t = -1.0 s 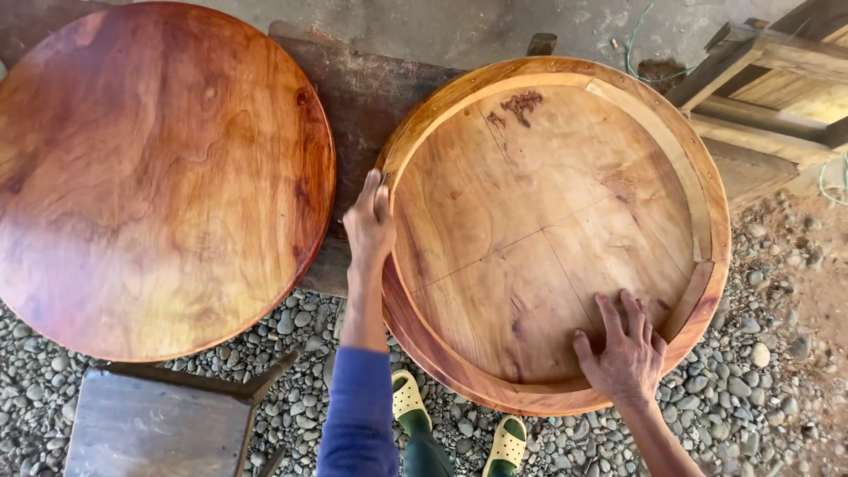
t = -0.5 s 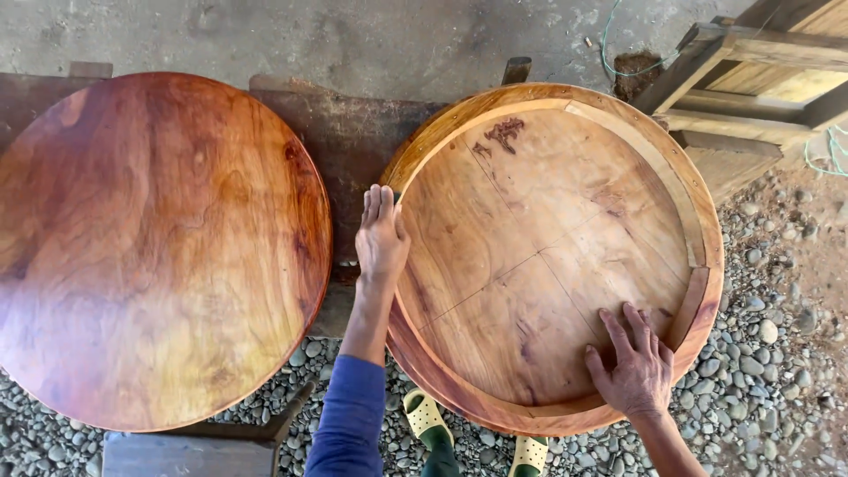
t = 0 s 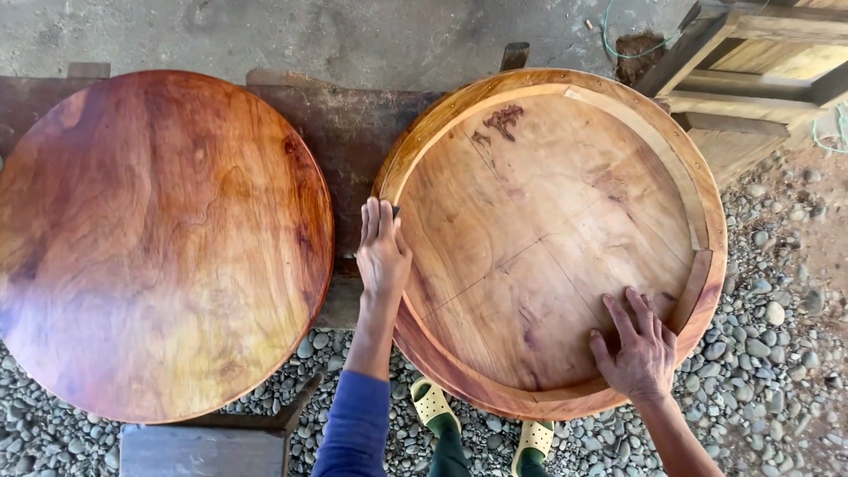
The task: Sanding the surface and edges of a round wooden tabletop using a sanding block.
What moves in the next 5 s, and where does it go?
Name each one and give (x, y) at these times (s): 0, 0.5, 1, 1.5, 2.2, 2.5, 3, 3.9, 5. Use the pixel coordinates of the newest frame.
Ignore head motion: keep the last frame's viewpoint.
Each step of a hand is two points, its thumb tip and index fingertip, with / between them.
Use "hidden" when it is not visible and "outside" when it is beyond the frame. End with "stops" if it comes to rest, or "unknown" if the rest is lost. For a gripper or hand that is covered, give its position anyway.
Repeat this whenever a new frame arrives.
round wooden tabletop with raised rim: (547, 244) (547, 244) (547, 250) (545, 323) (536, 283) (524, 277) (539, 255) (538, 218) (548, 207)
small grey sanding block: (391, 212) (376, 217) (361, 222) (368, 370) (372, 319) (364, 323) (442, 361) hidden hidden
left hand: (395, 231)/(383, 208) (403, 261)/(388, 239) (383, 242)/(375, 210) (394, 368)/(373, 343) (385, 331)/(372, 311) (377, 338)/(368, 320) (457, 371)/(436, 354) (420, 339)/(390, 323) (500, 409)/(474, 393)
right hand: (596, 335)/(609, 296) (597, 331)/(611, 298) (642, 330)/(702, 295) (652, 317)/(698, 264) (655, 336)/(709, 289) (659, 328)/(712, 271) (682, 276)/(728, 209) (692, 260)/(739, 209) (699, 259)/(744, 210)

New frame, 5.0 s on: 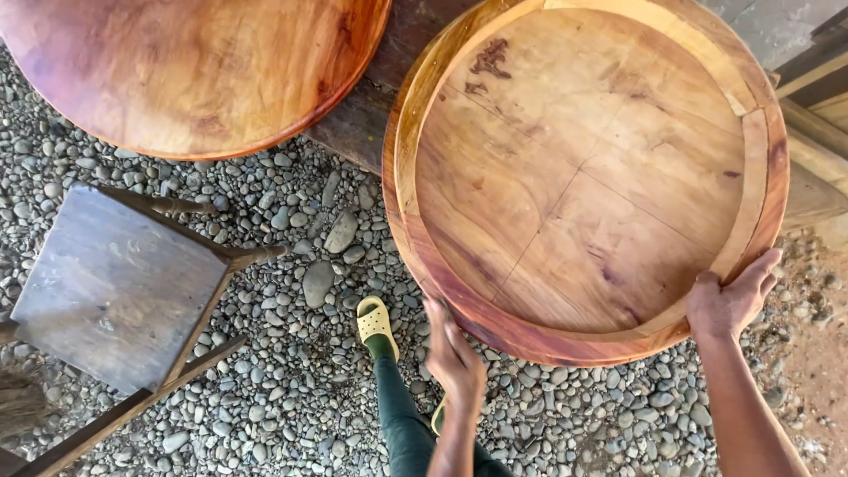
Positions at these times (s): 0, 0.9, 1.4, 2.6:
round wooden tabletop with raised rim: (586, 170) (583, 173) (580, 176) (573, 191)
left hand: (444, 314)/(427, 291) (427, 278)/(411, 257) (422, 280)/(413, 260) (387, 248)/(404, 260)
right hand: (709, 285)/(784, 252) (705, 284)/(784, 252) (707, 292)/(787, 263) (694, 301)/(771, 277)

